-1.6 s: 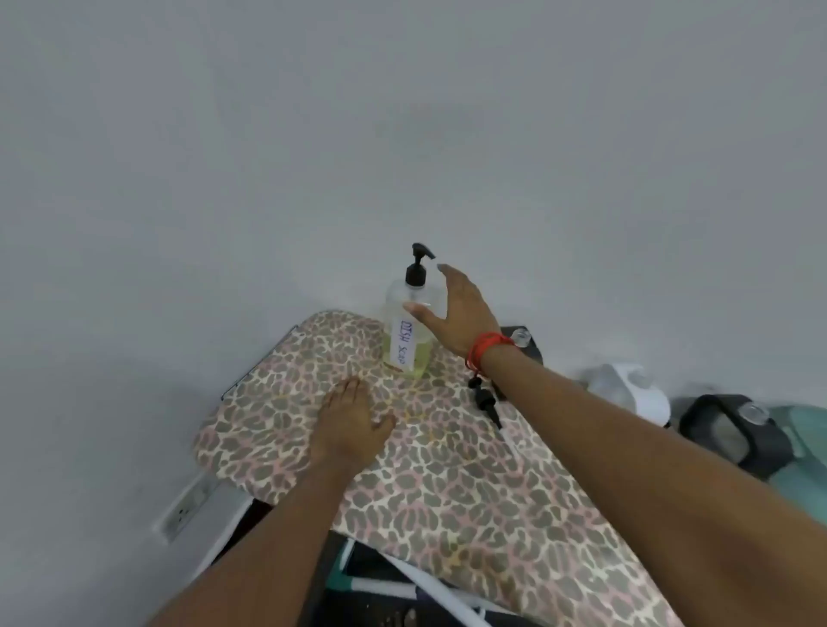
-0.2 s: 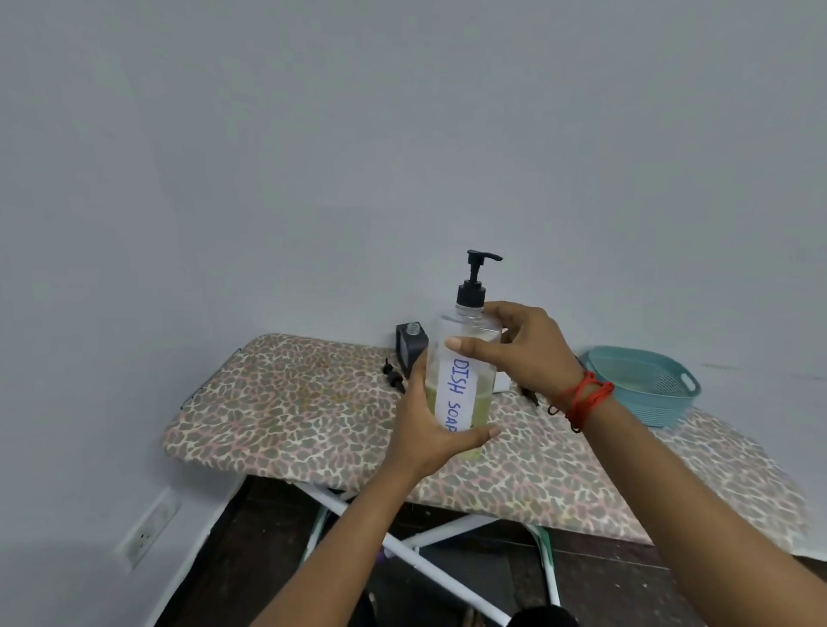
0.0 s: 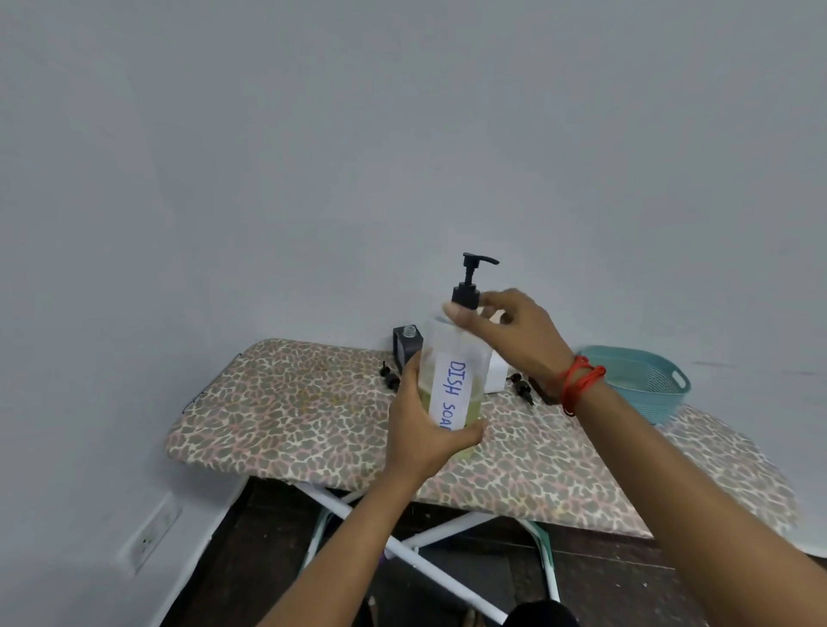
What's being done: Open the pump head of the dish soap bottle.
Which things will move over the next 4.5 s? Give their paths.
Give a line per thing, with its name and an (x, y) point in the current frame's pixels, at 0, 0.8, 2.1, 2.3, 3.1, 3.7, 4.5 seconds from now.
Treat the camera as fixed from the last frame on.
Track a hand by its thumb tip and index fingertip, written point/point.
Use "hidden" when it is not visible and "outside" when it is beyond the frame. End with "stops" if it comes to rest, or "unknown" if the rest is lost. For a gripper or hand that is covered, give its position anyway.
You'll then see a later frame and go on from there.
clear dish soap bottle: (455, 379) (453, 368) (442, 356) (440, 362) (447, 370) (427, 402) (427, 408)
black pump head with long tube: (467, 290) (454, 256) (457, 262) (458, 271) (463, 283) (457, 261) (474, 254)
left hand: (487, 423)/(432, 353) (473, 413)/(448, 348) (472, 408)/(419, 353) (466, 412)/(414, 357) (471, 421)/(423, 368) (449, 454)/(408, 410) (448, 460)/(410, 414)
right hand: (450, 307)/(456, 309) (448, 265)/(438, 249) (441, 273)/(486, 233) (446, 275)/(482, 234) (459, 290)/(477, 249) (446, 268)/(454, 264) (464, 258)/(472, 252)

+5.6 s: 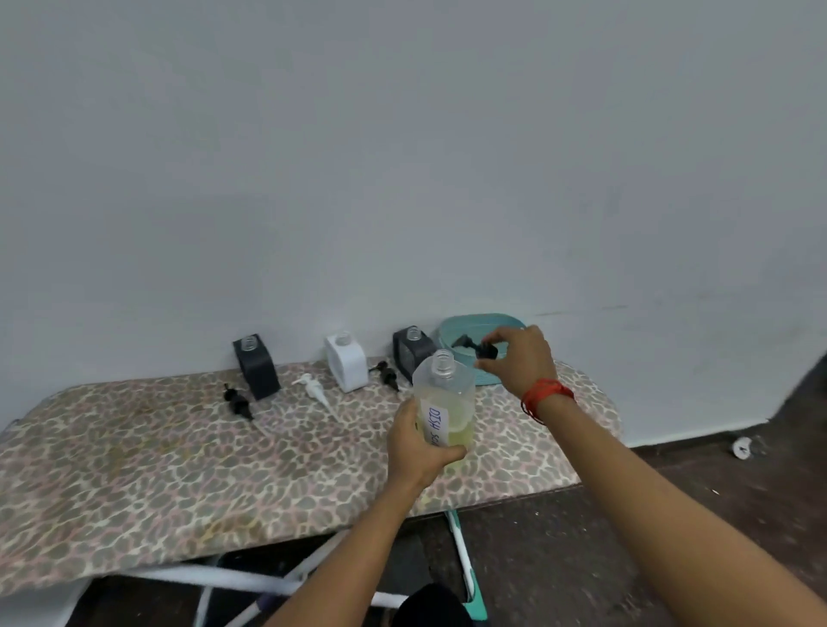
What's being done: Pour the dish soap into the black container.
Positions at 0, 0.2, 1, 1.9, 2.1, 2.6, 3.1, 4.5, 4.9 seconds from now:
clear dish soap bottle: (445, 405) (465, 410) (461, 416) (427, 416) (387, 419) (383, 421) (385, 423) (373, 418) (353, 401)
black pump head with long tube: (485, 349) (505, 380) (496, 404) stops
black square dispenser container: (256, 366) (256, 366) (256, 366) (256, 366) (256, 366) (252, 365) (254, 366) (273, 450) (274, 448)
left hand: (468, 451)/(433, 409) (486, 453)/(454, 408) (453, 466)/(426, 407) (312, 463)/(291, 434) (310, 463)/(291, 436) (271, 391)/(220, 350) (270, 384)/(236, 340) (281, 487)/(242, 417) (281, 486)/(243, 422)
right hand: (475, 366)/(484, 349) (496, 396)/(508, 381) (513, 345)/(507, 365) (407, 398)/(423, 370) (366, 401)/(384, 368) (358, 401)/(378, 369) (359, 400)/(381, 375) (332, 411)/(361, 365) (320, 424)/(318, 366)

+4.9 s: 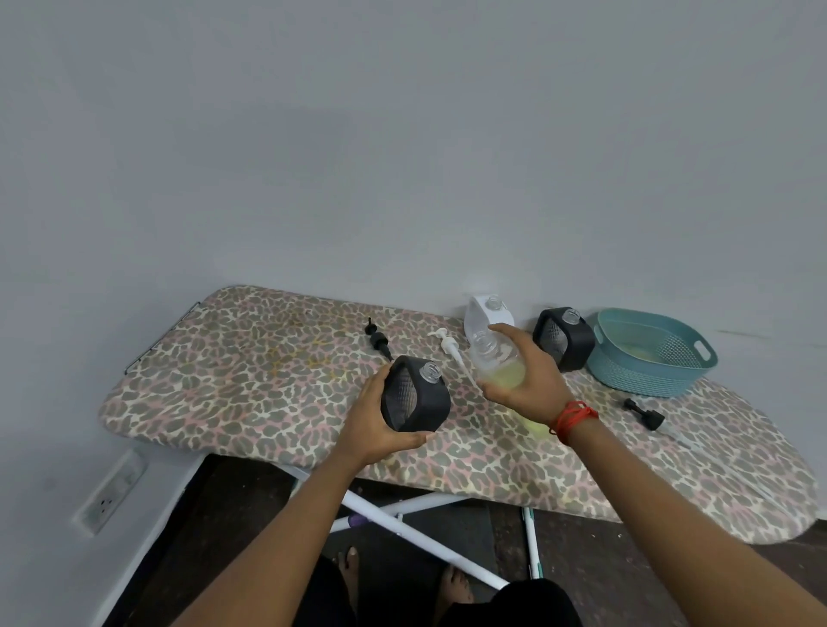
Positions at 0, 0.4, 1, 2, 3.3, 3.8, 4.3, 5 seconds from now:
clear dish soap bottle: (507, 372) (490, 371) (487, 371) (507, 363) (510, 359) stops
right hand: (481, 388)/(490, 328) (474, 398)/(466, 335) (467, 402)/(454, 345) (476, 401)/(457, 345) (482, 396)/(459, 345) stops

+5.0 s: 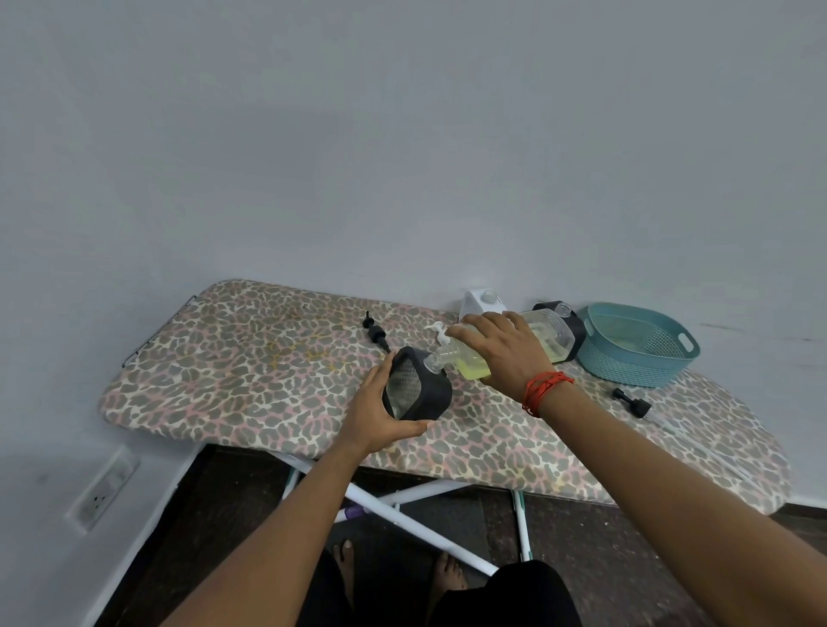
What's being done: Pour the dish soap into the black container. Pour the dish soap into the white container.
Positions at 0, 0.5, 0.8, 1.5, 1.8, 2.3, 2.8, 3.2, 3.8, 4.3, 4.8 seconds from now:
clear dish soap bottle: (505, 345) (506, 344) (505, 344) (498, 359) (500, 355) (518, 386) (517, 384) (520, 385) (522, 385) stops
black square dispenser container: (417, 384) (418, 385) (418, 385) (417, 384) (415, 384) (407, 377) (408, 374) (397, 376) (409, 330) (405, 303) (407, 299)
left hand: (430, 425)/(399, 352) (430, 425)/(396, 353) (430, 424)/(397, 353) (430, 424)/(400, 353) (429, 423)/(397, 358) (434, 416)/(378, 362) (449, 403)/(369, 372) (404, 425)/(392, 375) (431, 353)/(411, 339) (425, 324)/(404, 310) (425, 317)/(384, 297)
right hand: (481, 381)/(456, 333) (483, 382)/(456, 332) (483, 381)/(455, 332) (470, 384)/(453, 331) (477, 359)/(495, 305) (495, 370)/(539, 330) (495, 375)/(539, 334) stops

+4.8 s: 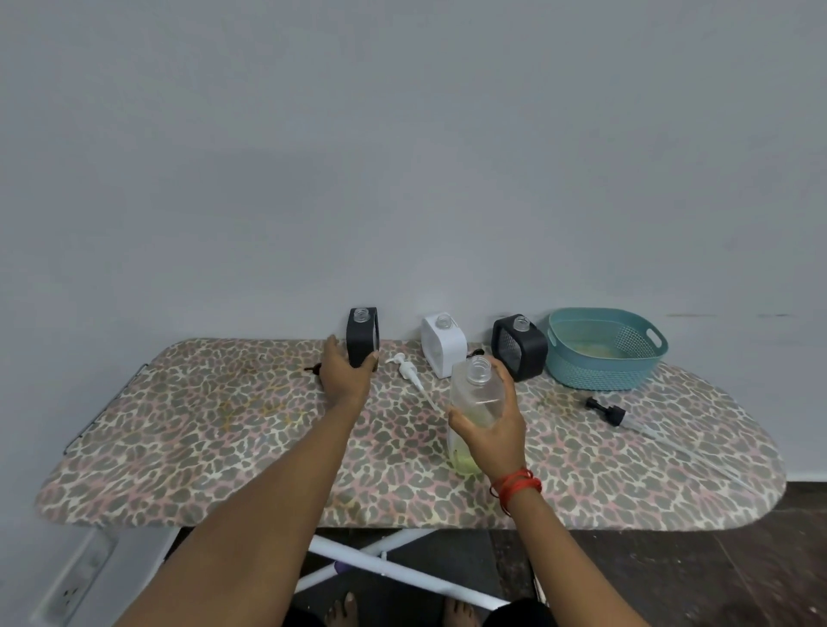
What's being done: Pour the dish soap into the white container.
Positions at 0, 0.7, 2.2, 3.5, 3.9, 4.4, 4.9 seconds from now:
clear dish soap bottle: (476, 412) (530, 417) (508, 415) (475, 394) (479, 383) (480, 377) (480, 373)
white square dispenser container: (443, 344) (448, 344) (392, 422) stops
left hand: (377, 353)/(334, 339) (463, 375)/(423, 327) (407, 458)/(375, 394) (403, 467)/(377, 399) stops
right hand: (445, 414)/(484, 357) (504, 411)/(549, 362) (480, 408)/(514, 356) (454, 423)/(432, 365) (460, 419)/(431, 362) stops

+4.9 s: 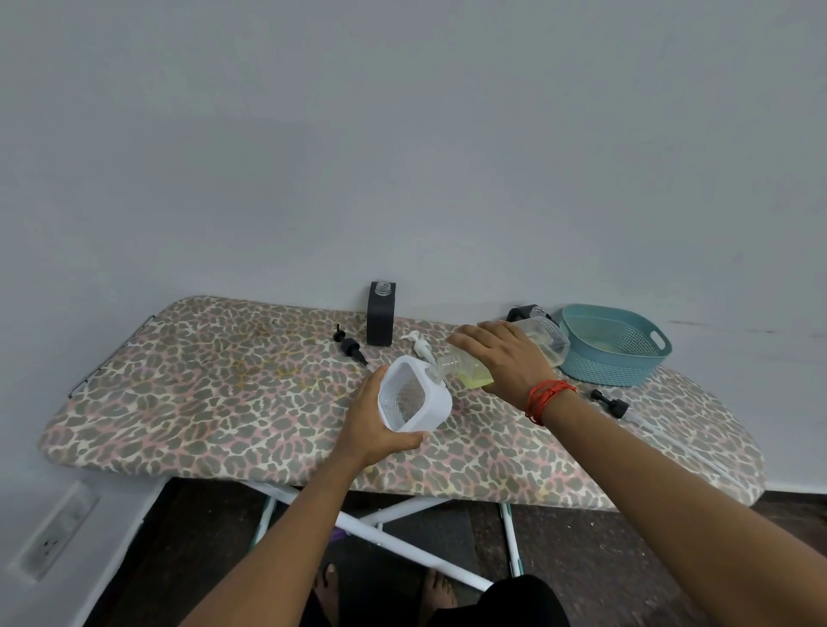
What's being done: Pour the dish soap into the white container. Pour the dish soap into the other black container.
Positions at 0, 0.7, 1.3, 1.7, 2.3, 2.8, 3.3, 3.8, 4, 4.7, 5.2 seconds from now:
clear dish soap bottle: (504, 354) (504, 349) (503, 349) (504, 347) (504, 345) (503, 349) (494, 363) (527, 389) (529, 391) (531, 393) (544, 394)
white square dispenser container: (415, 396) (414, 395) (413, 395) (414, 395) (414, 395) (414, 395) (413, 395) (411, 394) (411, 393) (380, 400) (416, 374)
left hand: (425, 437)/(407, 369) (424, 439)/(402, 370) (424, 439)/(402, 371) (424, 439)/(400, 372) (424, 438)/(398, 370) (424, 438)/(398, 369) (423, 437)/(395, 370) (427, 438)/(387, 369) (427, 438)/(383, 371) (397, 444)/(370, 397) (424, 403)/(405, 373)
right hand: (479, 393)/(455, 338) (489, 385)/(455, 339) (489, 387)/(455, 340) (490, 378)/(454, 339) (494, 371)/(454, 338) (485, 381)/(453, 335) (474, 385)/(478, 328) (504, 377)/(543, 339) (508, 382)/(549, 342) (507, 385)/(549, 339) (523, 385)/(565, 343)

